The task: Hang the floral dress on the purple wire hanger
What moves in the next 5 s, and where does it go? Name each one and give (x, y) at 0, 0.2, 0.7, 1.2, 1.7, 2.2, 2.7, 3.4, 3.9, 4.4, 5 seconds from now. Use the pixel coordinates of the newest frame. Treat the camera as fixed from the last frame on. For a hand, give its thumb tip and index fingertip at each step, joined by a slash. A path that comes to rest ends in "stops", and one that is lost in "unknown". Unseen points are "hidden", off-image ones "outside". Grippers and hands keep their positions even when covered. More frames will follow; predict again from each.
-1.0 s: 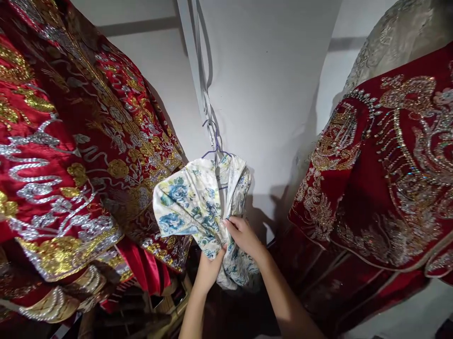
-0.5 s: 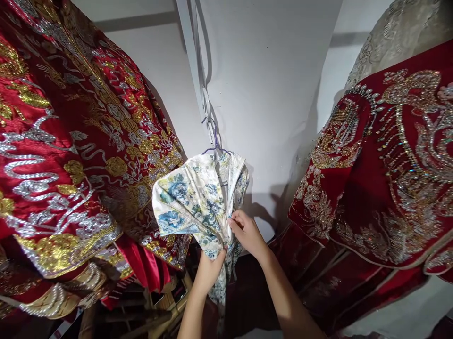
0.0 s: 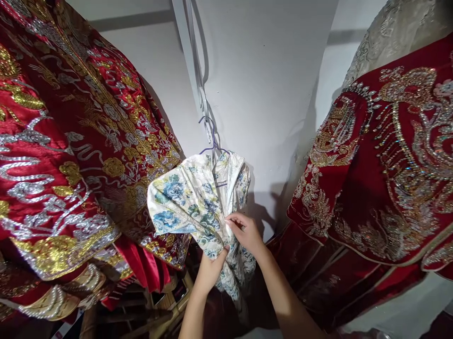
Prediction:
white floral dress: (209, 212) (209, 212) (223, 204) (217, 211) (219, 214) (215, 204) (235, 235) (250, 249) (230, 232) (222, 223) (238, 215)
left hand: (229, 246)/(221, 232) (217, 244)/(214, 240) (227, 225)/(226, 222) (225, 220)/(226, 220) (213, 158)/(213, 168) (148, 157)/(155, 159) unknown
right hand: (229, 222)/(226, 223) (235, 218)/(234, 220) (226, 223)/(224, 225) (215, 157)/(215, 159) (218, 171)/(213, 169) (218, 210)/(217, 213) (236, 217)/(236, 227) (244, 211)/(242, 208) (242, 183)/(242, 185) (240, 192)/(237, 188) unknown

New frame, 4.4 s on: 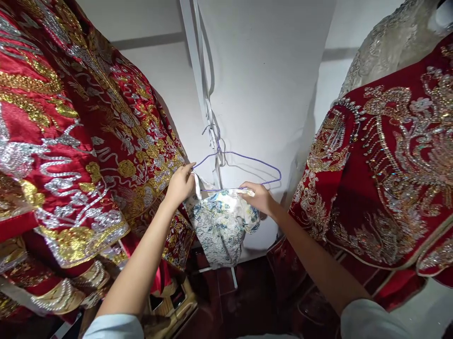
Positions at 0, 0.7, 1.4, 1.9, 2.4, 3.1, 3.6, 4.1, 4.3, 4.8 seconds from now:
white floral dress: (224, 224) (239, 217) (241, 233) (202, 225) (213, 217) (216, 200) (225, 211) (227, 216) (219, 214) (225, 207)
purple wire hanger: (225, 167) (220, 155) (215, 167) (213, 166) stops
left hand: (191, 175)/(196, 165) (188, 168)/(187, 171) (211, 160)/(210, 167) unknown

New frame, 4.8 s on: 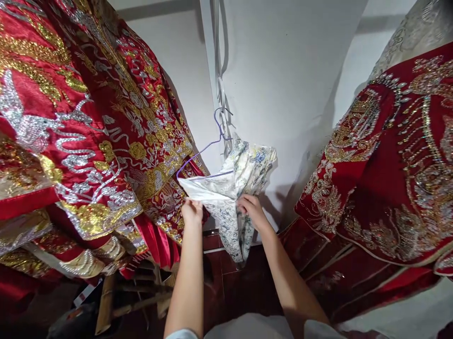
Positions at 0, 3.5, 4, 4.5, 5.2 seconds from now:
white floral dress: (234, 193) (237, 219) (236, 221) (236, 222) (215, 198)
purple wire hanger: (218, 153) (184, 151) (205, 147) (229, 142) (229, 142)
left hand: (191, 185)/(194, 196) (193, 156)/(199, 159) unknown
right hand: (238, 201)/(242, 208) (246, 175)/(226, 177) unknown

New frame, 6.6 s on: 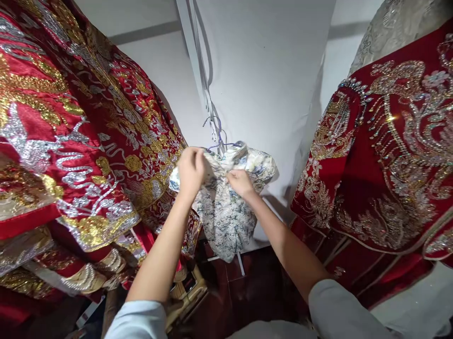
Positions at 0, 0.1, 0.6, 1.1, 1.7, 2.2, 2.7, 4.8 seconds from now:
white floral dress: (226, 200) (224, 198) (237, 207) (243, 248) (228, 228) (223, 208) (223, 210) (206, 213)
purple wire hanger: (219, 147) (219, 147) (219, 147) (219, 147) (219, 147) (228, 157) (225, 159) hidden
left hand: (199, 153)/(202, 155) (180, 153)/(185, 155) (204, 202)/(205, 206) (240, 205)/(243, 207) (195, 220)/(192, 228) (182, 177)/(189, 180) (175, 173)/(184, 167) unknown
right hand: (227, 176)/(227, 183) (228, 184)/(229, 192) (249, 206)/(250, 216) (236, 218)/(236, 218) (237, 174)/(234, 174) (243, 175)/(249, 181) (236, 178)/(239, 185) (249, 225)/(233, 217)

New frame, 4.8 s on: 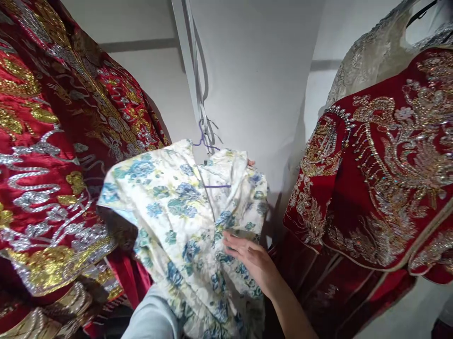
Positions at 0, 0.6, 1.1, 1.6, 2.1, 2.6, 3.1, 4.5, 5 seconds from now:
white floral dress: (198, 235) (202, 225) (203, 217) (207, 221) (205, 225) (214, 212) (222, 213) (233, 241) (238, 262)
right hand: (246, 249)/(228, 239) (222, 236)/(227, 248) (223, 237)/(221, 243) (225, 240)/(229, 253) (227, 242)/(233, 254) (220, 233)/(223, 245) (209, 170)/(208, 178) (241, 224)/(249, 233) (231, 233)/(232, 226)

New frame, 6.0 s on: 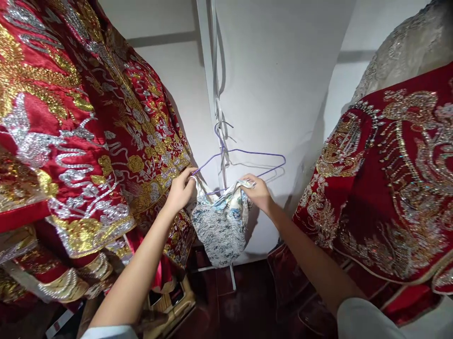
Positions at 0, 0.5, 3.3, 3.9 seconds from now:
white floral dress: (221, 224) (228, 216) (229, 232) (214, 217)
purple wire hanger: (230, 165) (219, 157) (226, 162) (226, 162)
left hand: (193, 180)/(198, 172) (185, 169)/(187, 163) (204, 236)/(201, 227) (210, 235)/(190, 228)
right hand: (244, 184)/(246, 180) (262, 170)/(264, 169) (287, 190)/(289, 188) (236, 222)/(240, 236)

